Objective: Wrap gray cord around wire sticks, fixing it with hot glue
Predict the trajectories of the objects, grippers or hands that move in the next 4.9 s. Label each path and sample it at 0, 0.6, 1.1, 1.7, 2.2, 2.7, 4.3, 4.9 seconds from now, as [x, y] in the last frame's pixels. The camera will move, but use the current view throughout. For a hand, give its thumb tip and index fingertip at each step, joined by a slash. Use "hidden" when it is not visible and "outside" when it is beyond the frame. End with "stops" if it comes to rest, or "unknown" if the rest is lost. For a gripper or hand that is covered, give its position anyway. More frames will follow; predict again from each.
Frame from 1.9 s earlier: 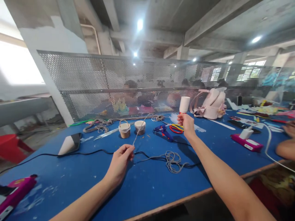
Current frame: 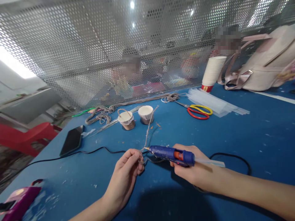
blue hot glue gun: [173, 155] [171, 160] [169, 164] [169, 164] [171, 160] stops
left hand: [140, 152]/[140, 159] [139, 153]/[142, 160] [140, 154]/[143, 161] [142, 156]/[143, 161] [143, 156]/[143, 162] [143, 156]/[144, 163] [143, 157]/[144, 164] [143, 157]/[143, 168]
right hand: [176, 164]/[173, 164] [174, 169]/[172, 168] [174, 172]/[170, 171] [173, 171]/[173, 172] [174, 169]/[174, 171] [174, 169]/[173, 170] [175, 171]/[175, 173] [175, 170]/[177, 173]

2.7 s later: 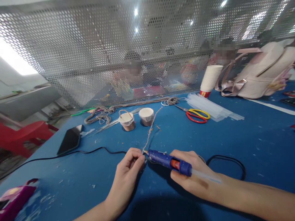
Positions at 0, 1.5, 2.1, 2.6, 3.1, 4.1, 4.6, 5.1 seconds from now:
blue hot glue gun: [170, 162] [170, 163] [170, 161] [170, 161] [170, 161] [176, 126] [174, 129] [174, 129]
loose gray cord: hidden hidden hidden hidden hidden [193, 171] [193, 179] [190, 166]
right hand: [173, 170]/[172, 171] [174, 171]/[175, 173] [174, 171]/[176, 173] [175, 171]/[178, 173] [175, 171]/[178, 172] [176, 133]/[174, 130] [172, 153]/[172, 155] [140, 161]/[142, 159]

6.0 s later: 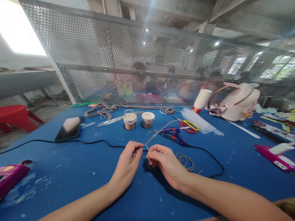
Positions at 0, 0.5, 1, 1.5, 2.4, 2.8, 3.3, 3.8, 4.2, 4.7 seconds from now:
cord-wrapped wire stick: [159, 131] [161, 132] [159, 130] [154, 130] [156, 128] [158, 132] [161, 134] [160, 131] [152, 130] [155, 130]
left hand: [142, 149]/[144, 148] [144, 150]/[144, 151] [144, 148]/[143, 153] [144, 149]/[144, 155] [146, 149]/[146, 153] [147, 151]/[146, 157] [148, 150]/[145, 156] [145, 149]/[145, 157] [144, 150]/[142, 155] [143, 148]/[143, 154]

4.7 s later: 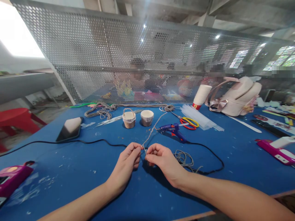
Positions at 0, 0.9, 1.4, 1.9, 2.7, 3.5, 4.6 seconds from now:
blue hot glue gun: [172, 129] [172, 129] [172, 129] [173, 129] [169, 151] [169, 150] [168, 156]
cord-wrapped wire stick: [153, 128] [152, 130] [148, 127] [147, 128] [150, 126] stops
loose gray cord: [183, 160] [183, 162] [184, 166] [185, 163] [151, 159] stops
left hand: [141, 146]/[142, 152] [142, 151]/[142, 158] [141, 147]/[139, 153] [141, 147]/[138, 153] [143, 149]/[141, 157] [142, 151]/[140, 158] [143, 150]/[140, 159]
right hand: [145, 158]/[147, 156] [143, 165]/[143, 164] [176, 143]/[177, 146] [173, 135]/[172, 136] [162, 158]/[167, 162] [162, 156]/[169, 161] [161, 163]/[168, 167]

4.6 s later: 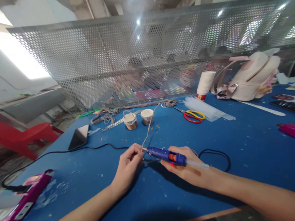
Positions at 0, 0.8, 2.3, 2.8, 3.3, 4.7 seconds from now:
blue hot glue gun: [168, 156] [169, 155] [176, 125] stops
loose gray cord: [153, 161] [154, 161] [187, 155] stops
left hand: [143, 151]/[142, 161] [143, 151]/[142, 160] [143, 153]/[142, 161] [141, 153]/[139, 155] [142, 147]/[140, 151] [141, 146]/[141, 153]
right hand: [162, 163]/[171, 166] [163, 161]/[170, 164] [140, 154]/[143, 155] [144, 153]/[146, 154] stops

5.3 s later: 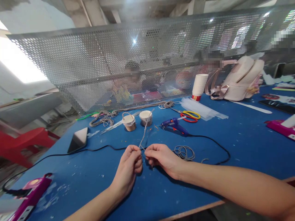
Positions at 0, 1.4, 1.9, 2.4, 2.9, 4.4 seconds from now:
right hand: [144, 154]/[146, 156] [143, 154]/[147, 155] [143, 155]/[147, 156] [143, 156]/[146, 157] [141, 155]/[145, 158] [171, 128]/[174, 128]

